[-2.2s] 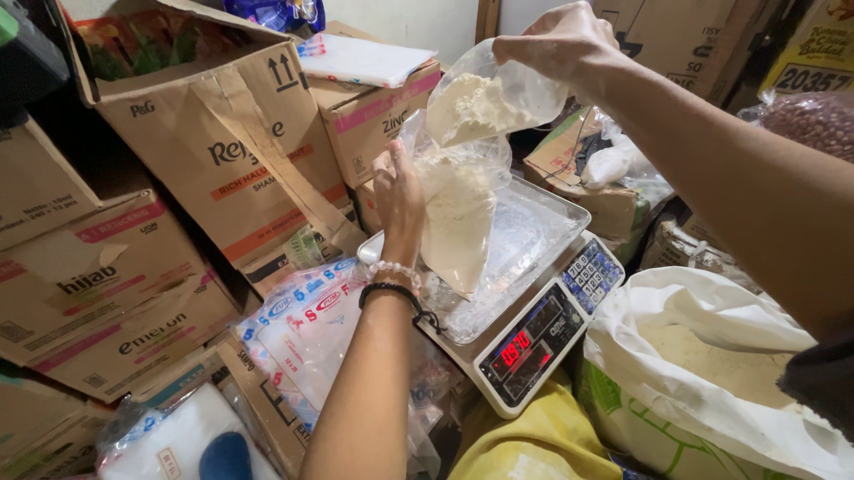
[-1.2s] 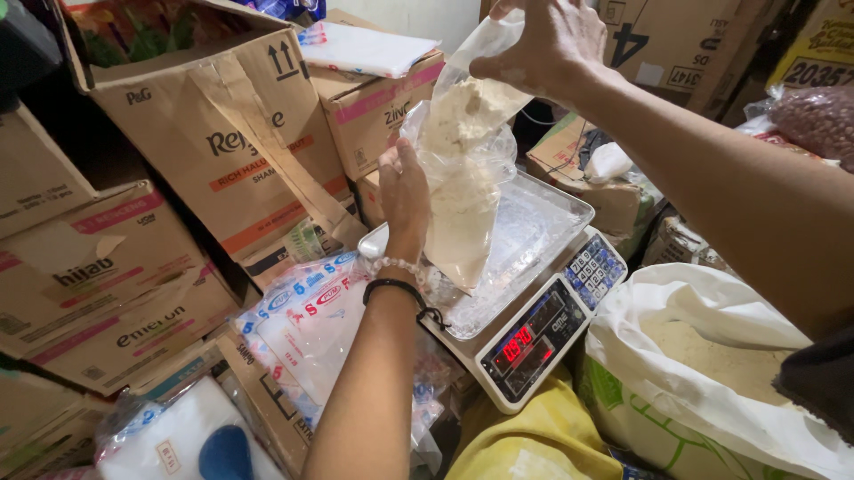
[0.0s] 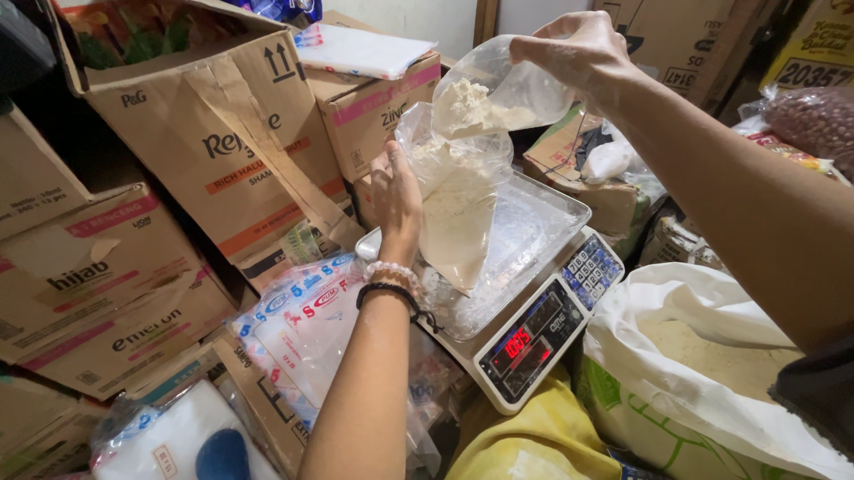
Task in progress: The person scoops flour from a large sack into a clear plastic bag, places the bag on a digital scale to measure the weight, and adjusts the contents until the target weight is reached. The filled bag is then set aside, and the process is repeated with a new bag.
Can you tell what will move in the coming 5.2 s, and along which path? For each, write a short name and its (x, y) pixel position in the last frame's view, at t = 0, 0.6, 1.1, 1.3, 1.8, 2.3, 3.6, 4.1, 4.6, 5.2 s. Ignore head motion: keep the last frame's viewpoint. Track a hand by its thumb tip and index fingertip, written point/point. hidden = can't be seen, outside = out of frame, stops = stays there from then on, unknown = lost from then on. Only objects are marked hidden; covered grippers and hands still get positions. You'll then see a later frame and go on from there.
clear plastic scoop: (500, 91) (503, 100) (469, 118) (463, 125) (473, 124) (488, 105) (668, 151) (727, 207) (767, 287) (745, 358)
left hand: (390, 145)/(386, 148) (391, 143)/(389, 148) (400, 142)/(408, 151) (404, 141)/(418, 163) (393, 142)/(394, 145) (385, 145)/(390, 150) (407, 140)/(401, 138) (559, 153)/(529, 123) (674, 225)/(647, 206) (699, 262)/(673, 250)
right hand: (516, 60)/(536, 44) (513, 74)/(535, 55) (476, 97)/(505, 73) (466, 104)/(496, 83) (491, 92)/(513, 95) (521, 71)/(527, 82) (737, 133)/(732, 138) (814, 201)/(797, 194) (824, 286)/(811, 291) (759, 340)/(781, 332)

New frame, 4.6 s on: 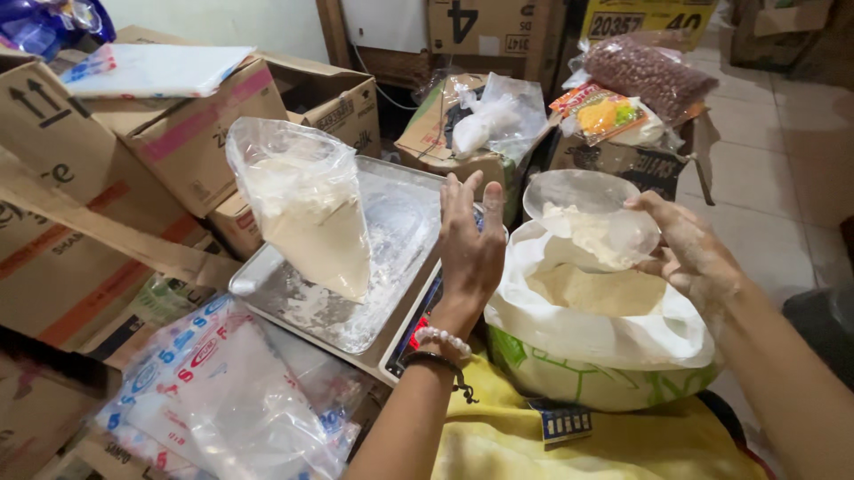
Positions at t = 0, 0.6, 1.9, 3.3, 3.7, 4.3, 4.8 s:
clear plastic scoop: (591, 219) (601, 282) (556, 283) hidden hidden hidden hidden
left hand: (495, 186)/(478, 172) (532, 212)/(517, 205) (436, 165)/(440, 163) (182, 171)/(202, 180) (214, 175)/(245, 200) (217, 157)/(213, 164) (143, 122)/(150, 120)
right hand: (634, 205)/(632, 210) (611, 262)/(627, 249) (483, 192)/(490, 177) (335, 131)/(334, 152) (349, 148)/(348, 179) (315, 133)/(318, 137) (317, 66)/(296, 63)

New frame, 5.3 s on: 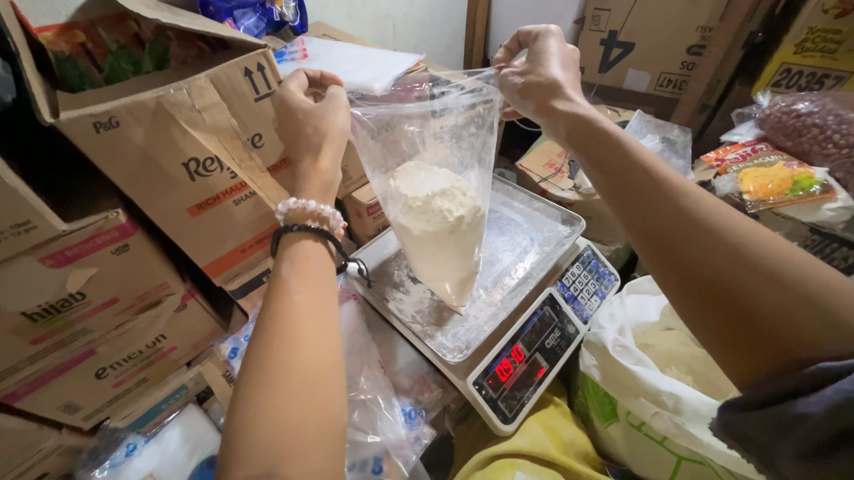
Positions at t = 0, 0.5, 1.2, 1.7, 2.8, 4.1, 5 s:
clear plastic bag of flour: (434, 207) (432, 206) (442, 216) (438, 223) (449, 254) (463, 261) (468, 266)
left hand: (338, 92)/(336, 84) (406, 127)/(384, 105) (433, 96)/(438, 106) (433, 166)/(393, 109) (438, 185)/(418, 187) (467, 155)/(459, 172) (457, 168)/(451, 181)
right hand: (508, 73)/(497, 67) (488, 40)/(494, 35) (420, 208)/(437, 145) (413, 153)/(415, 151) (387, 121)/(394, 156) (433, 152)/(433, 203) (464, 200)/(433, 161)

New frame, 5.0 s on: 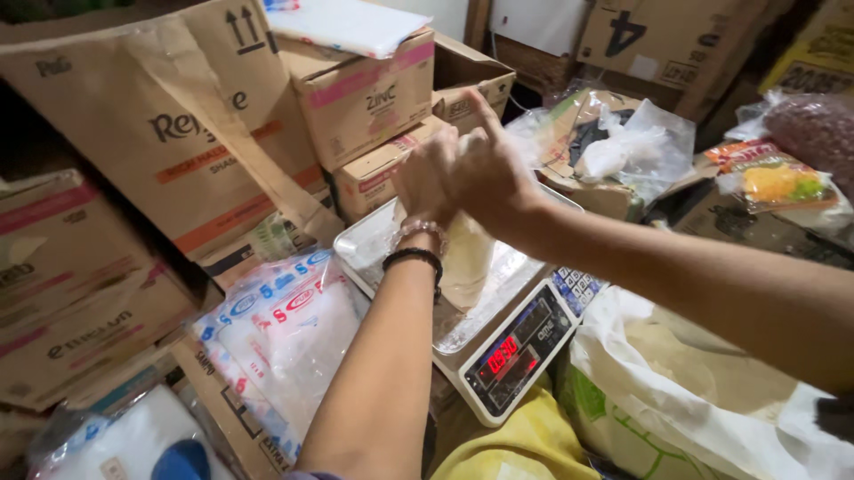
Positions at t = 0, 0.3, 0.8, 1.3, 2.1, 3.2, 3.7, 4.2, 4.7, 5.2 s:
clear plastic bag of flour: (463, 251) (456, 235) (451, 226) (452, 223) (455, 216) (440, 231) (449, 243) (445, 225) stops
left hand: (457, 143)/(448, 157) (464, 147)/(459, 164) (462, 131)/(469, 149) (471, 135)/(489, 129) (446, 142)/(440, 147) (438, 137)/(438, 144) (455, 153)/(451, 163) (432, 158)/(428, 166) (421, 170)/(420, 164) (404, 158)/(419, 152)
right hand: (464, 179)/(432, 134) (474, 160)/(504, 157) (475, 110)/(445, 111) (474, 117)/(482, 116) (466, 143)/(465, 146) (450, 141)/(430, 160) (449, 154)/(430, 182) (446, 166)/(461, 109) (435, 167)/(447, 115) (423, 151)/(427, 125)

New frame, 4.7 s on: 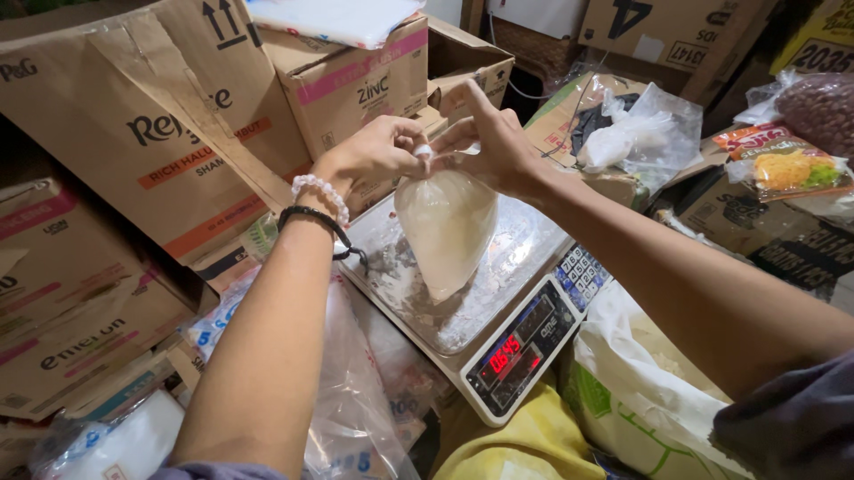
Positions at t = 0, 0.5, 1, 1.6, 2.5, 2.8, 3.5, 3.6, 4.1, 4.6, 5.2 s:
clear plastic bag of flour: (446, 225) (443, 224) (438, 225) (443, 227) (443, 224) (450, 232) (451, 227) (454, 228) (464, 228) stops
left hand: (422, 168)/(421, 161) (404, 155)/(419, 149) (420, 148)/(415, 145) (411, 141)/(416, 138) (430, 110)/(430, 121) (444, 109)/(444, 117) (438, 138)/(439, 134) (439, 131)/(439, 133) (446, 127)/(442, 120) (446, 140)/(440, 127) (433, 162)/(423, 130)
right hand: (436, 165)/(448, 109) (423, 149)/(427, 121) (430, 141)/(429, 138) (434, 136)/(439, 134) (437, 156)/(450, 151) (444, 135)/(451, 129) (430, 119)/(440, 123) (433, 116)/(440, 122) (439, 108)/(454, 115) (434, 106)/(456, 118) (429, 158)/(461, 160)

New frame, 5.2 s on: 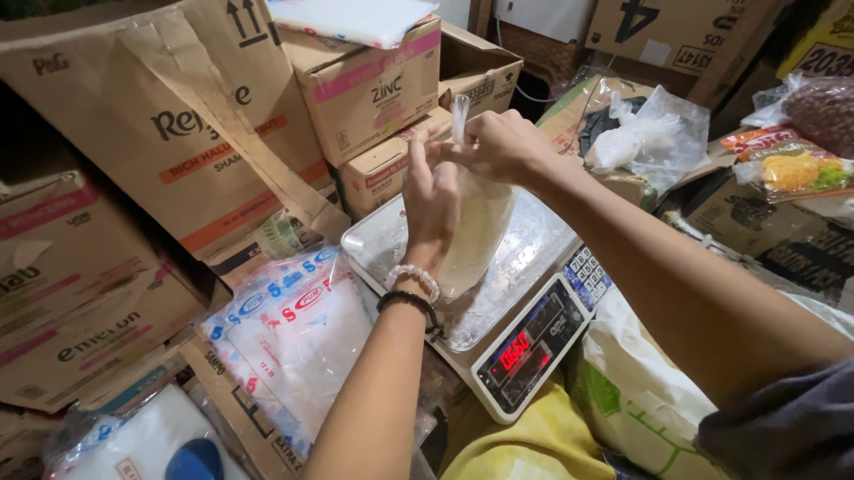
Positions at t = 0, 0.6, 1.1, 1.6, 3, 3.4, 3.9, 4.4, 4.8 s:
clear plastic bag of flour: (475, 223) (459, 211) (470, 192) (568, 203) outside outside outside outside outside
left hand: (446, 162)/(436, 130) (398, 187)/(414, 177) (407, 177)/(415, 163) (491, 191)/(506, 173) outside outside outside outside outside
right hand: (441, 158)/(471, 160) (444, 126)/(469, 149) (456, 100)/(490, 126) (584, 103)/(609, 130) outside outside outside outside outside

